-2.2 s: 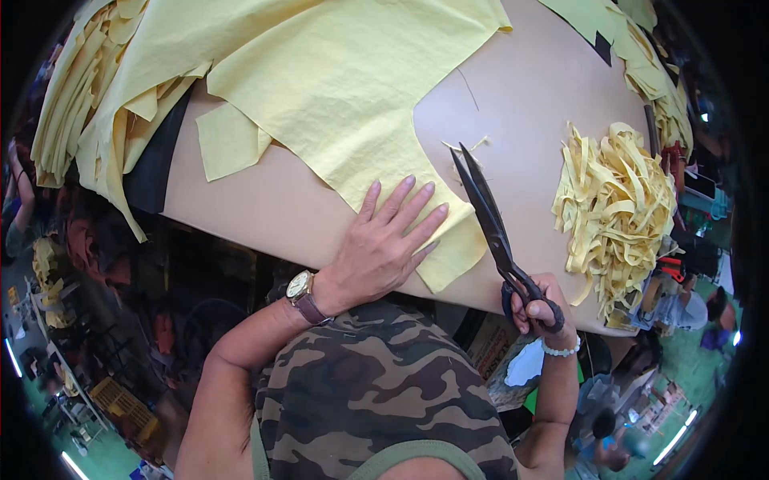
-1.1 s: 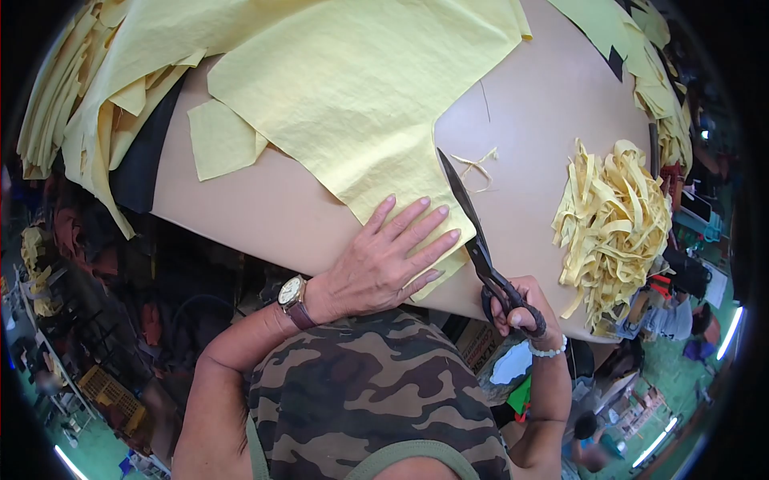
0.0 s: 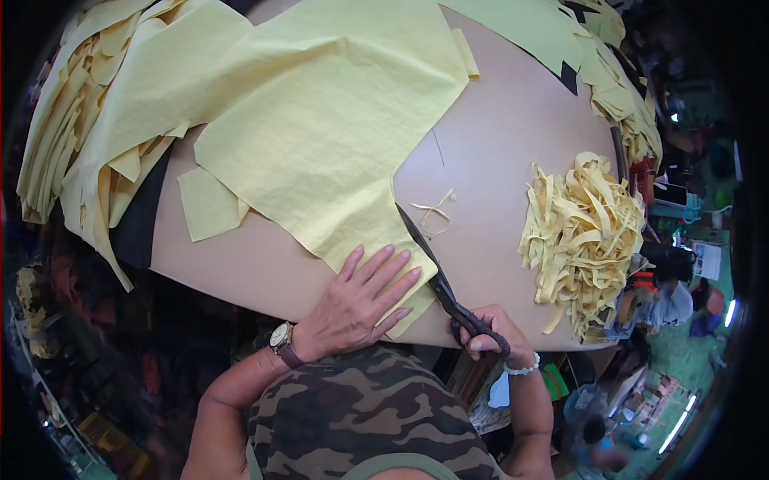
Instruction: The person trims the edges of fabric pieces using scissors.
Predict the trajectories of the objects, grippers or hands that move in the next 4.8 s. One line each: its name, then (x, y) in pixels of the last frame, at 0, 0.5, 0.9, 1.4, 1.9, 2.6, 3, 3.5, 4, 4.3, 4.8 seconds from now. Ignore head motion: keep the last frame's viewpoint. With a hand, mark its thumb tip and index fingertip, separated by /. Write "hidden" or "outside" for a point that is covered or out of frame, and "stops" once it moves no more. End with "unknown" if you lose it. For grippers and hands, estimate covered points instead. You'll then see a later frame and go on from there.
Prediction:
large black scissors: (439, 282) (439, 285) (440, 285) (440, 286) (439, 288) (461, 301) (442, 305) (420, 309) (417, 306) stops
yellow fabric piece with straps: (324, 138) (322, 145) (320, 151) (321, 151) (317, 151) (322, 157) (333, 103) (325, 59) (347, 53) (344, 56) (343, 60)
right hand: (466, 346)/(469, 343) (475, 345)/(468, 340) (472, 339)/(471, 339) (463, 338)/(469, 339) (472, 342)/(468, 341) (493, 360)/(477, 354) (474, 367)/(464, 360) (447, 360)/(443, 359) (425, 360)/(440, 364) stops

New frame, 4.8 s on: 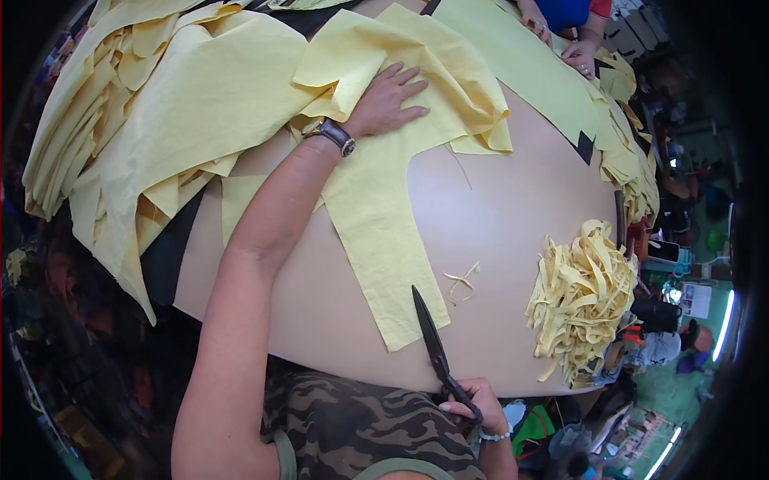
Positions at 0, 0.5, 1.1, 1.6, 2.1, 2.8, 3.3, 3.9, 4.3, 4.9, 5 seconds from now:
large black scissors: (437, 360) (437, 359) (437, 359) (516, 331) (519, 330) (518, 335) (517, 326) (549, 313) stops
yellow fabric piece with straps: (390, 120) (393, 119) (395, 117) (393, 123) (200, 144) hidden hidden hidden hidden hidden hidden
yellow fabric piece with straps: (216, 96) (216, 96) (216, 96) (216, 96) (216, 96) (216, 96) (213, 111) (208, 130) (253, 194) (270, 210) (293, 229)

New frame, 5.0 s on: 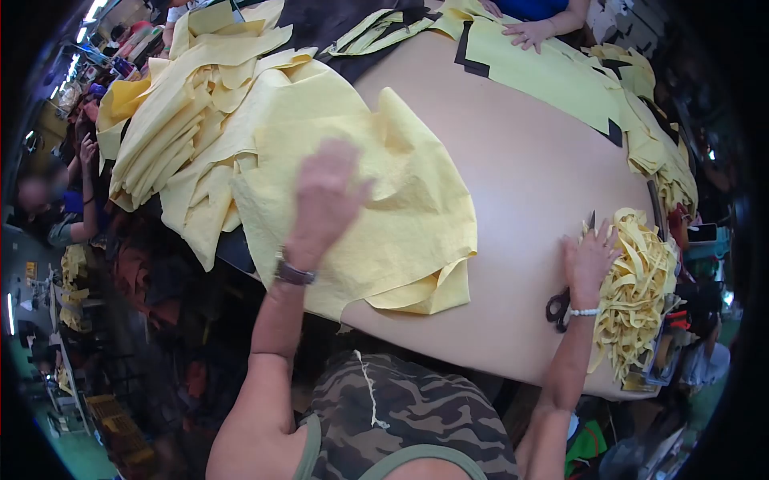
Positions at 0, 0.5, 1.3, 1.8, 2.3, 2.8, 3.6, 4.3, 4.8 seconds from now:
yellow fabric piece with straps: (361, 198) (345, 202) (441, 224) (542, 321) (470, 24) (403, 118) (402, 230) (410, 231) (393, 242)
left hand: (371, 178)/(354, 147) (284, 245)/(256, 232) (427, 316)/(433, 281) (419, 316)/(461, 285) outside (308, 182)/(324, 160) (489, 148)/(469, 121) (470, 78)/(474, 48) (488, 174)/(488, 141)
right hand: (570, 238)/(594, 232) (374, 249)/(380, 227) (422, 254)/(428, 244) (607, 350)/(613, 317) (611, 25)/(606, 20) (537, 188)/(524, 166) (473, 294)/(464, 286) (465, 309)/(464, 302) (428, 345)/(427, 293)

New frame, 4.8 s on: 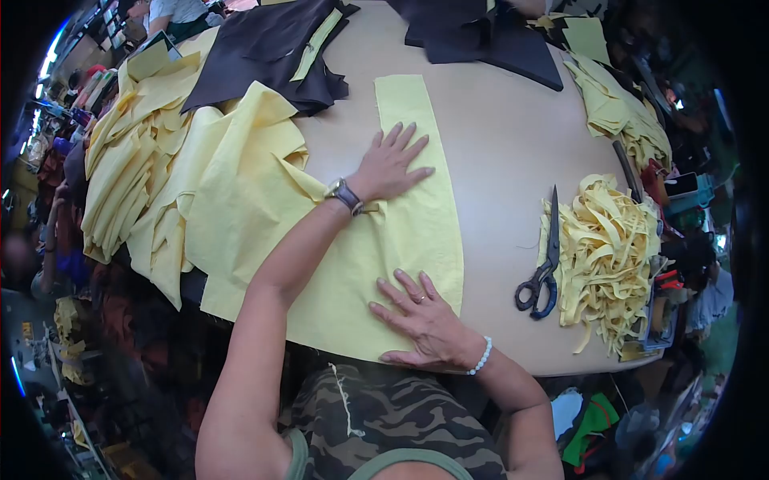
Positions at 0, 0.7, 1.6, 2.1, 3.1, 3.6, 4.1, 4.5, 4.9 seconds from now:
large black scissors: (549, 264) (549, 264) (471, 354) (459, 387) (456, 362) (457, 367) (457, 359) stops
yellow fabric piece with straps: (336, 258) (337, 266) (327, 263) (338, 263) (343, 267) stops
left hand: (428, 169)/(424, 134) (439, 160)/(440, 121) (434, 318)/(443, 293) (440, 320)/(450, 308) (444, 325)/(452, 314) (443, 325)/(450, 314) (443, 324)/(452, 316) (442, 326)/(452, 317) (433, 322)/(452, 305)
right hand: (386, 356)/(376, 304) (509, 315)/(524, 300) (454, 396)/(465, 398) (451, 434)/(459, 438) (434, 413)/(452, 414) (439, 410)/(453, 419) (443, 401)/(454, 410) stops

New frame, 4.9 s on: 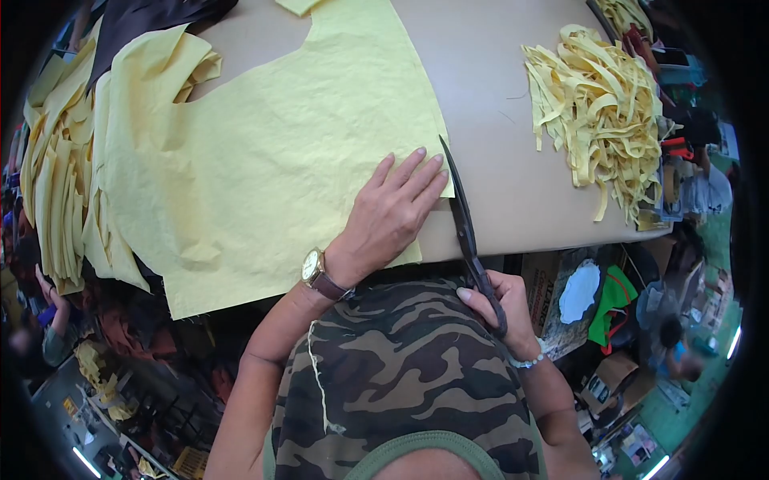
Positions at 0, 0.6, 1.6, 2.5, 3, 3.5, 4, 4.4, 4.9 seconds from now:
large black scissors: (465, 235) (462, 230) (454, 220) (452, 213) (453, 219) (447, 210) (443, 198) (445, 191) (445, 179)
yellow fabric piece with straps: (292, 158) (292, 159) (279, 156) (266, 162) (263, 165) (258, 165) (254, 163) stops
left hand: (424, 200)/(443, 172) (425, 207)/(444, 183) (412, 203)/(424, 179) (397, 209)/(412, 184) (386, 213)/(402, 190) (375, 210)/(396, 188) (367, 212)/(391, 192) (365, 215)/(389, 196) (359, 219)/(386, 203)
right hand: (459, 291)/(474, 303) (451, 285)/(468, 298) (445, 280)/(461, 295) (444, 265)/(451, 279) (445, 274)/(456, 289) (439, 263)/(447, 279) (434, 250)/(441, 267) (434, 243)/(442, 261) (434, 230)/(441, 248)

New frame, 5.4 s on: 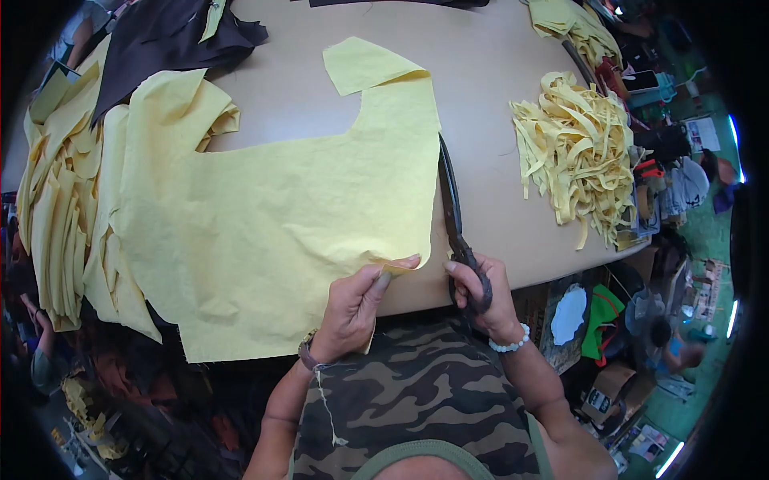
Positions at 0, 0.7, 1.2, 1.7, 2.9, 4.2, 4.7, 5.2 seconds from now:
large black scissors: (453, 221) (453, 204) (451, 194) (452, 186) (461, 193) (472, 182) (476, 190) (471, 201)
yellow fabric piece with straps: (285, 226) (280, 230) (281, 230) (281, 231) (283, 229) (330, 232) (344, 237) (346, 238)
left hand: (387, 276)/(408, 260) (384, 281)/(407, 268) (386, 283)/(408, 271) (386, 288)/(408, 279) (390, 101)/(367, 99) (425, 124)/(391, 48) (431, 136)/(398, 55) (429, 136)/(398, 57)
right hand: (449, 263)/(455, 281) (451, 240)/(459, 258) (449, 228)/(459, 248) (449, 219)/(455, 236) (455, 227)/(454, 240) (485, 254)/(473, 257) (481, 252)/(474, 254) (466, 254)/(473, 260)

